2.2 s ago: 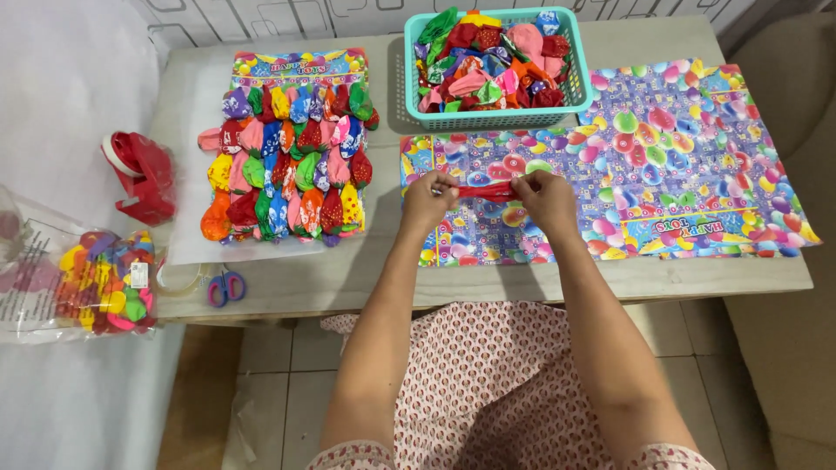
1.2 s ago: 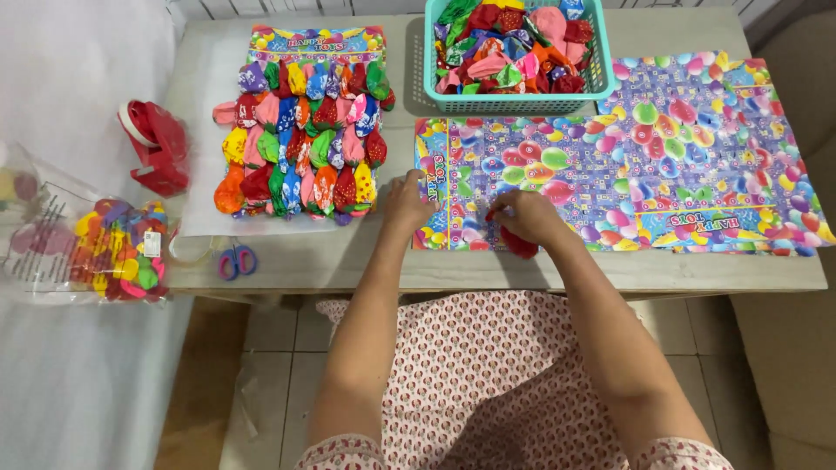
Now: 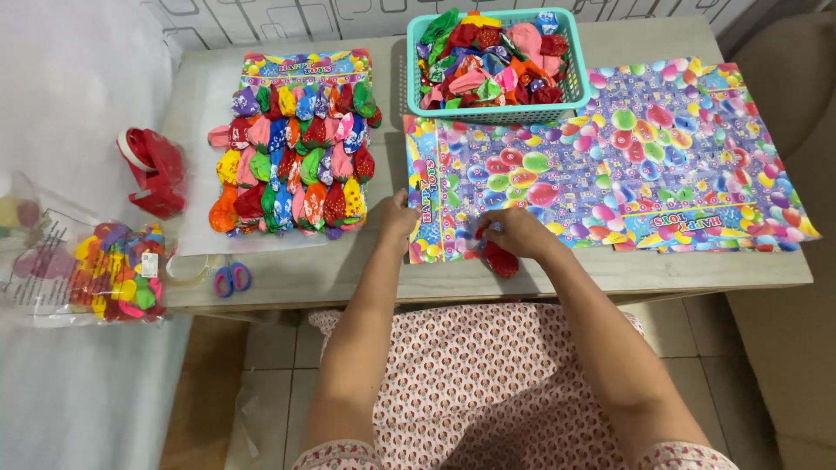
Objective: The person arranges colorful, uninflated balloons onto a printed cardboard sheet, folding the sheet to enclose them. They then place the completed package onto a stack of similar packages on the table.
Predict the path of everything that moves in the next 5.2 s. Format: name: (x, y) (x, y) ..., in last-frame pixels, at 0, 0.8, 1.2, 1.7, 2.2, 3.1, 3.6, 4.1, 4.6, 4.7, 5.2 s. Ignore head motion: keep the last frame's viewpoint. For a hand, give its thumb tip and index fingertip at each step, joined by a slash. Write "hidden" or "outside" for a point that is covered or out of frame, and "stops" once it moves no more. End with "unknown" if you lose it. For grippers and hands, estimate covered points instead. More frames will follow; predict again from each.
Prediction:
balloon-print cardboard sheet: (507, 188) (504, 181) (514, 176) (511, 156) (511, 140) (522, 134) (522, 140) (528, 139) (533, 133) (531, 135) (543, 133)
red balloon: (500, 258) (495, 247) (487, 249) (489, 233) (481, 233) (476, 225) (473, 223) (465, 218) (473, 225) stops
left hand: (428, 215)/(425, 198) (424, 207)/(420, 189) (436, 214)/(427, 195) (433, 201)/(426, 178) (425, 181)/(411, 168) (443, 202)/(433, 199) (451, 204)/(441, 200) (452, 202)/(443, 199) (458, 197)/(451, 192) stops
right hand: (487, 235)/(480, 230) (485, 223)/(481, 218) (479, 227)/(479, 221) (487, 209)/(484, 202) (480, 212)/(479, 208) (471, 199)/(474, 197) stops

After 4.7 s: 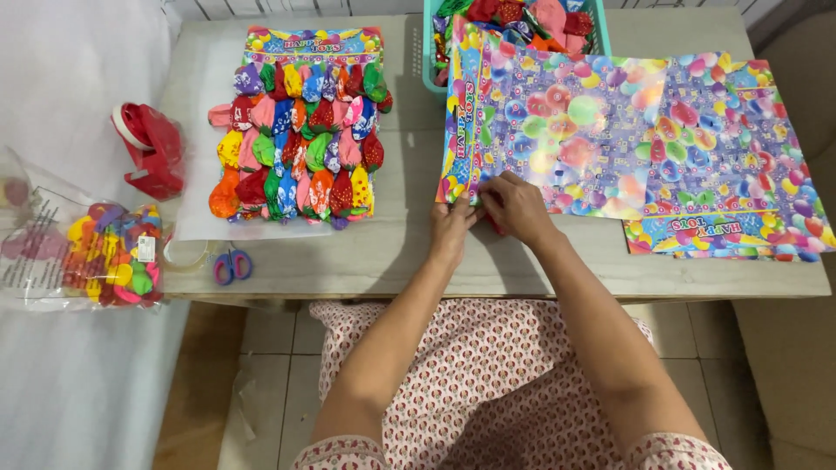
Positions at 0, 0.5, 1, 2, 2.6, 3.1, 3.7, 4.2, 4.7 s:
balloon-print cardboard sheet: (550, 128) (563, 126) (546, 128) (526, 125) (516, 154) (516, 180) (522, 184) stops
red balloon: (495, 225) (494, 224) (486, 218) (485, 202) (492, 246) stops
pink balloon: (483, 54) (483, 54) (483, 54) (483, 54) (483, 54) (483, 54) (483, 54) (493, 51) (491, 200)
left hand: (469, 187)/(463, 181) (470, 189)/(463, 186) (455, 189)/(446, 183) (429, 184)/(401, 169) (425, 204)/(409, 167) (427, 214)/(413, 177) (431, 208)/(427, 171) (430, 198)/(423, 168) (446, 212)/(428, 179)
right hand: (481, 196)/(483, 190) (484, 193)/(486, 188) (482, 203)/(482, 189) (485, 213)/(484, 191) (499, 213)/(497, 197) (512, 212)/(510, 208) (492, 80)/(484, 72) (499, 72)/(497, 65) (501, 187)/(499, 185)

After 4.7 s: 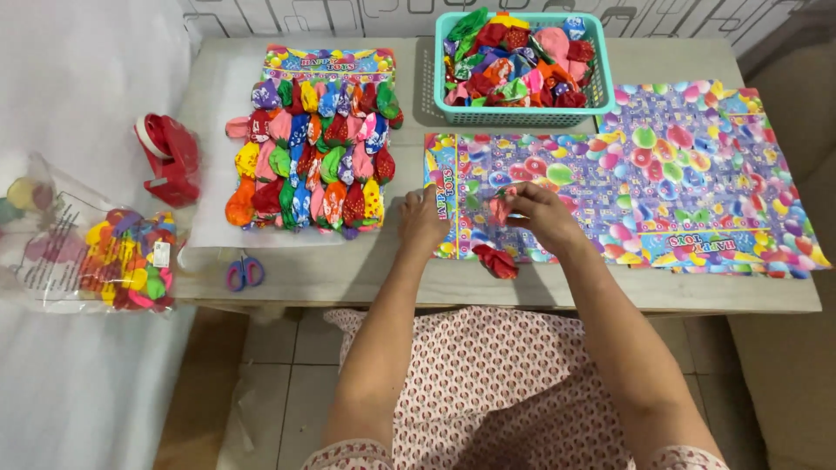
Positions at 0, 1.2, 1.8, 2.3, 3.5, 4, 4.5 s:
balloon-print cardboard sheet: (525, 197) (536, 181) (544, 165) (545, 167) (547, 156) (547, 154) (541, 150)
left hand: (450, 222)/(433, 190) (450, 213)/(445, 190) (457, 193)/(446, 178) (459, 191)/(454, 183) (455, 186)/(454, 171) stops
right hand: (504, 199)/(503, 198) (497, 227)/(498, 224) (487, 215)/(490, 208) stops

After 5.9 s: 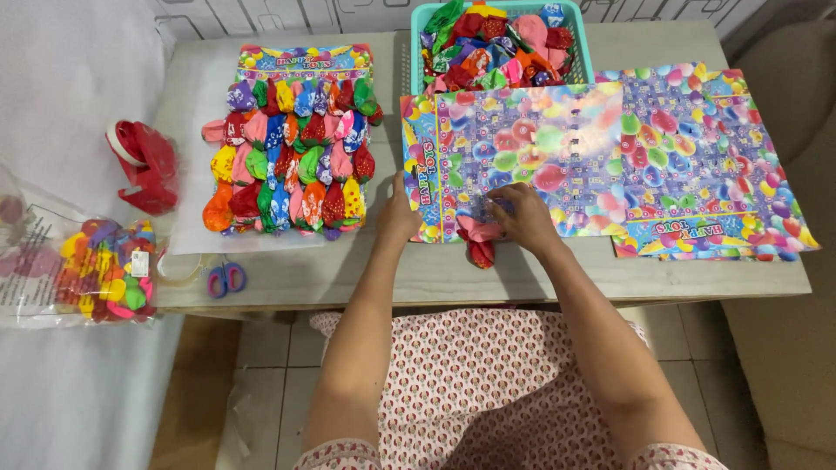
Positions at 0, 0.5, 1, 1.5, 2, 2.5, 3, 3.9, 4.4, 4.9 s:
balloon-print cardboard sheet: (516, 163) (505, 173) (500, 174) (503, 174) (503, 174) (504, 174) (515, 180) stops
light green balloon: (492, 80) (492, 80) (492, 80) (495, 64) (496, 183) (473, 196) (474, 218) stops
left hand: (422, 214)/(403, 173) (419, 200)/(403, 162) (430, 175)/(434, 146) (437, 188)/(438, 157) (432, 200)/(427, 169) (426, 190)/(394, 171) (437, 181)/(429, 178) (437, 192)/(436, 192) (426, 193)/(425, 190) (434, 189)/(433, 185)
right hand: (491, 206)/(489, 196) (500, 181)/(495, 174) (491, 96)/(494, 89) (512, 42)/(508, 49) (514, 195)/(517, 178) (481, 195)/(473, 185) (469, 209)/(478, 207) (472, 215)/(473, 208) (469, 210)/(468, 208) (474, 216)/(472, 210)

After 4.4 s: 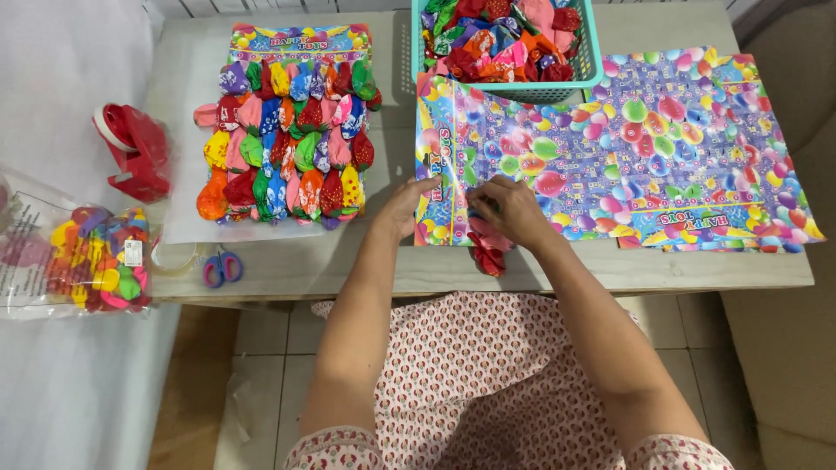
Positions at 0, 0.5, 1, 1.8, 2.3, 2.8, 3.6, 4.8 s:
balloon-print cardboard sheet: (520, 167) (517, 166) (519, 164) (522, 163) (518, 162) (516, 161) (519, 161) (507, 179)
left hand: (427, 183)/(425, 181) (435, 180)/(434, 175) (432, 179)/(433, 179) (443, 176)/(445, 178) (443, 174)/(448, 176) (438, 174)/(439, 177) (437, 172)/(439, 175) (454, 217)/(460, 193)
right hand: (472, 201)/(470, 199) (476, 208)/(474, 201) (471, 205)/(474, 200) (472, 208)/(473, 205) (474, 209)/(473, 195) (472, 205)/(471, 200) (478, 217)/(478, 201) (505, 204)/(496, 192)

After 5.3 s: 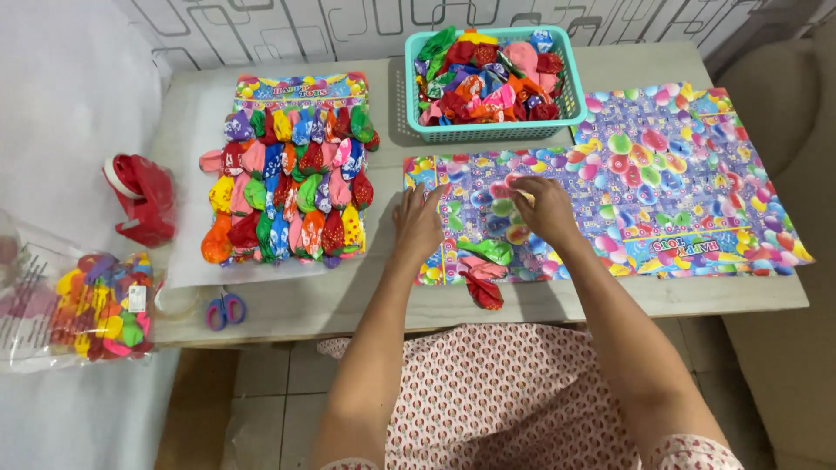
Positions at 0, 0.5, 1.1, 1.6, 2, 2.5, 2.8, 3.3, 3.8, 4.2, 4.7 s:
balloon-print cardboard sheet: (502, 217) (502, 217) (502, 217) (502, 217) (502, 217) (512, 213) (513, 205) (507, 198) stops
orange balloon: (525, 86) (525, 86) (509, 87) (494, 216) (482, 216) (481, 220) (491, 241) (481, 245) (479, 226) stops
left hand: (436, 218)/(443, 188) (439, 218)/(450, 189) (439, 216)/(448, 189) (436, 230)/(436, 207) (433, 221)/(415, 189) (433, 235)/(422, 221) (443, 232)/(434, 214) (437, 227)/(427, 207) stops
right hand: (512, 195)/(507, 186) (499, 113)/(488, 109) (499, 96)/(499, 91) (500, 228)/(504, 211) (474, 221)/(480, 197) (485, 221)/(480, 214) (491, 234)/(486, 226) (477, 247)/(475, 238) (474, 224)/(473, 217) (474, 226)/(473, 222) (466, 228)/(464, 224)

